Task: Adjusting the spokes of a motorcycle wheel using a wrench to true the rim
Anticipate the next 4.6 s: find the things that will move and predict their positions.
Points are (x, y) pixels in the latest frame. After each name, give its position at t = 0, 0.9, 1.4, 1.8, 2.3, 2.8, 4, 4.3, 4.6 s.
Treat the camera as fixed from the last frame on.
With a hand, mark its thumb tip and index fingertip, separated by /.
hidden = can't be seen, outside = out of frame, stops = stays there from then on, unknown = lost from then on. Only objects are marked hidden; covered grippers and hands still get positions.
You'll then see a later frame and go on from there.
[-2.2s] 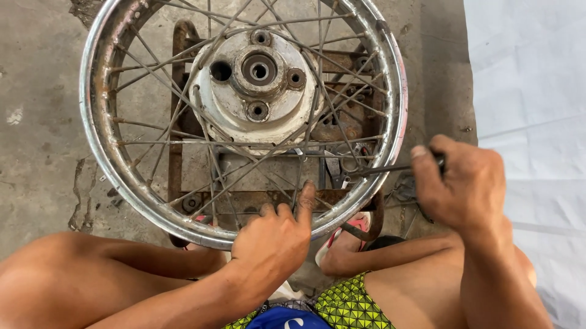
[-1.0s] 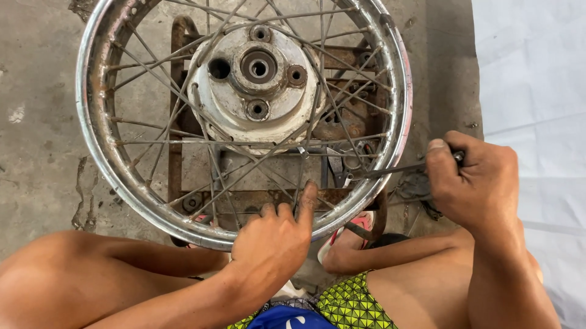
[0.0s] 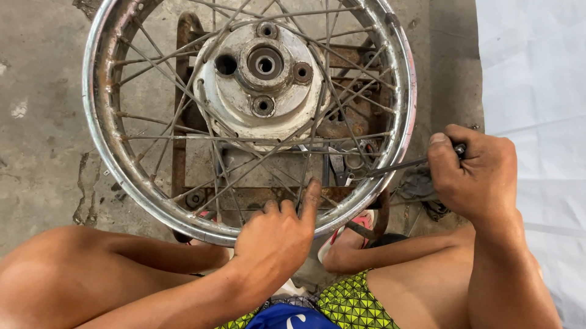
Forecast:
dark metal spoke wrench: (415, 162) (414, 147) (403, 163) (360, 198) (419, 162) (416, 144) (379, 136) (371, 126) (427, 139)
right hand: (443, 140)/(448, 172) (441, 121)/(437, 149) (425, 142)/(429, 173) (355, 198)/(368, 207) (448, 148)/(451, 173) (443, 120)/(444, 128) (372, 116)/(354, 83) (359, 110)/(354, 110) (456, 75)/(427, 89)

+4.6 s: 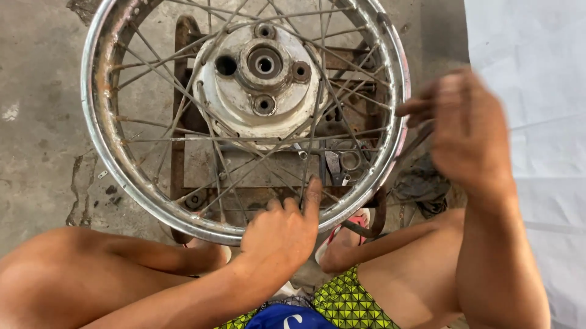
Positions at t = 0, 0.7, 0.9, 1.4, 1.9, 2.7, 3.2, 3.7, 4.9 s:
dark metal spoke wrench: (419, 139) (415, 133) (415, 131) (384, 120) (378, 122) (404, 150) (382, 183) (452, 119) (399, 164)
left hand: (300, 219)/(309, 174) (298, 225)/(312, 174) (299, 224)/(314, 173) (339, 234)/(310, 177) (338, 227)/(308, 176) (310, 222)/(312, 173) (306, 218)/(310, 174) (330, 220)/(310, 169) (305, 219)/(313, 169)
right hand: (446, 80)/(419, 93) (451, 85)/(432, 107) (455, 88)/(437, 105) (386, 55)/(387, 88) (376, 61)/(388, 67) (416, 147)/(399, 149) (370, 200)/(371, 200) (483, 107)/(487, 101) (402, 171)/(409, 162)

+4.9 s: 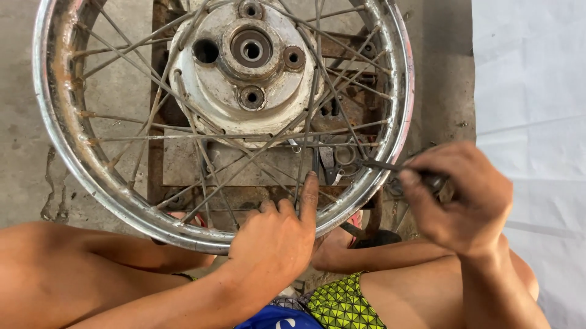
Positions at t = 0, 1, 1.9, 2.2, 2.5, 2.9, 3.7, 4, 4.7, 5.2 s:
dark metal spoke wrench: (401, 169) (424, 168) (417, 137) (422, 147) (389, 197) (387, 209) (415, 143) (415, 152) (358, 193) (419, 150)
right hand: (405, 177)/(413, 167) (442, 173)/(446, 162) (433, 124)/(447, 94) (465, 128)/(454, 118) (378, 215)/(380, 206) (407, 210)/(405, 218) (452, 129)/(445, 110) (446, 142)/(440, 126) (348, 227)/(355, 207) (451, 143)/(462, 120)

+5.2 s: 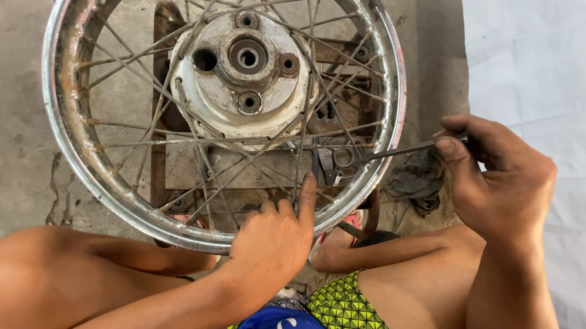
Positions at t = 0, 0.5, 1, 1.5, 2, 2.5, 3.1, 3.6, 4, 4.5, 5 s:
dark metal spoke wrench: (414, 149) (411, 139) (410, 150) (366, 190) (416, 151) (410, 134) (378, 185) (359, 191) (411, 157) (413, 154) (412, 147)
right hand: (445, 142)/(455, 119) (438, 124)/(449, 99) (443, 142)/(452, 120) (370, 235)/(367, 205) (448, 147)/(458, 119) (440, 118)/(443, 97) (377, 206)/(388, 194) (343, 228)/(355, 206) (434, 164)/(446, 144) (441, 155)/(449, 132) (441, 142)/(445, 123)

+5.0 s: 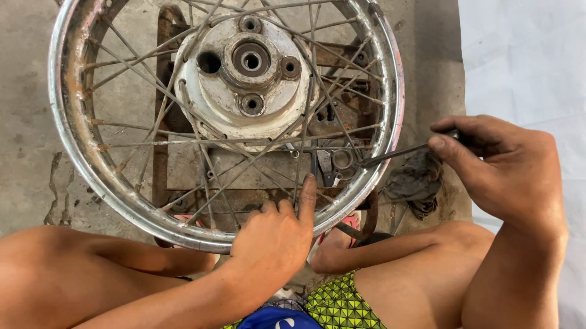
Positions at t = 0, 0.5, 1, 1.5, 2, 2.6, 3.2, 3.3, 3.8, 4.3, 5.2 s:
dark metal spoke wrench: (410, 150) (406, 146) (347, 197) (411, 157) (406, 146) (394, 163) (360, 196) (387, 198) (403, 154) (402, 156) (380, 178)
left hand: (294, 227)/(305, 173) (293, 226)/(303, 171) (296, 226)/(302, 173) (293, 226)/(302, 173) (293, 228)/(303, 173) (293, 227)/(302, 173) (293, 229)/(301, 174) (293, 228)/(302, 174) (292, 229)/(302, 175) (294, 230)/(301, 175) (307, 239)/(285, 181)
right hand: (437, 145)/(441, 126) (436, 141)/(439, 124) (331, 230)/(343, 226) (439, 154)/(450, 142) (432, 133)/(436, 125) (409, 167)/(414, 159) (354, 222)/(367, 209) (384, 199)/(395, 195) (429, 150)/(433, 140) (422, 152)/(424, 146) (405, 173)/(405, 164)

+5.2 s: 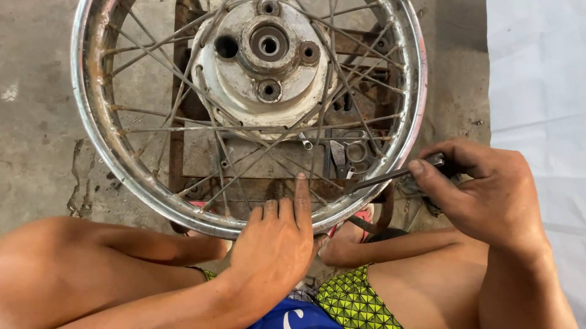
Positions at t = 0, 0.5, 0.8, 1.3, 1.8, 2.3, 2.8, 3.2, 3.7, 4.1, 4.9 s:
dark metal spoke wrench: (394, 175) (394, 161) (391, 157) (385, 157) (377, 158) (349, 220) (411, 158) (389, 153) (382, 154) (376, 152) (384, 159)
left hand: (315, 234)/(296, 174) (317, 231)/(295, 179) (312, 234)/(295, 179) (315, 231)/(297, 177) (308, 222)/(295, 177) (295, 220)/(297, 178) (325, 229)/(297, 174) (326, 229)/(297, 173) (326, 229)/(297, 175) (321, 229)/(296, 174) (321, 227)/(295, 176)
right hand: (420, 170)/(421, 160) (421, 148)/(417, 145) (417, 138)/(411, 141) (407, 136)/(404, 137) (398, 127)/(394, 127) (335, 246)/(352, 244) (443, 133)/(438, 134) (408, 125)/(403, 131) (400, 126)/(396, 135) (394, 120)/(404, 136) (410, 133)/(414, 130)

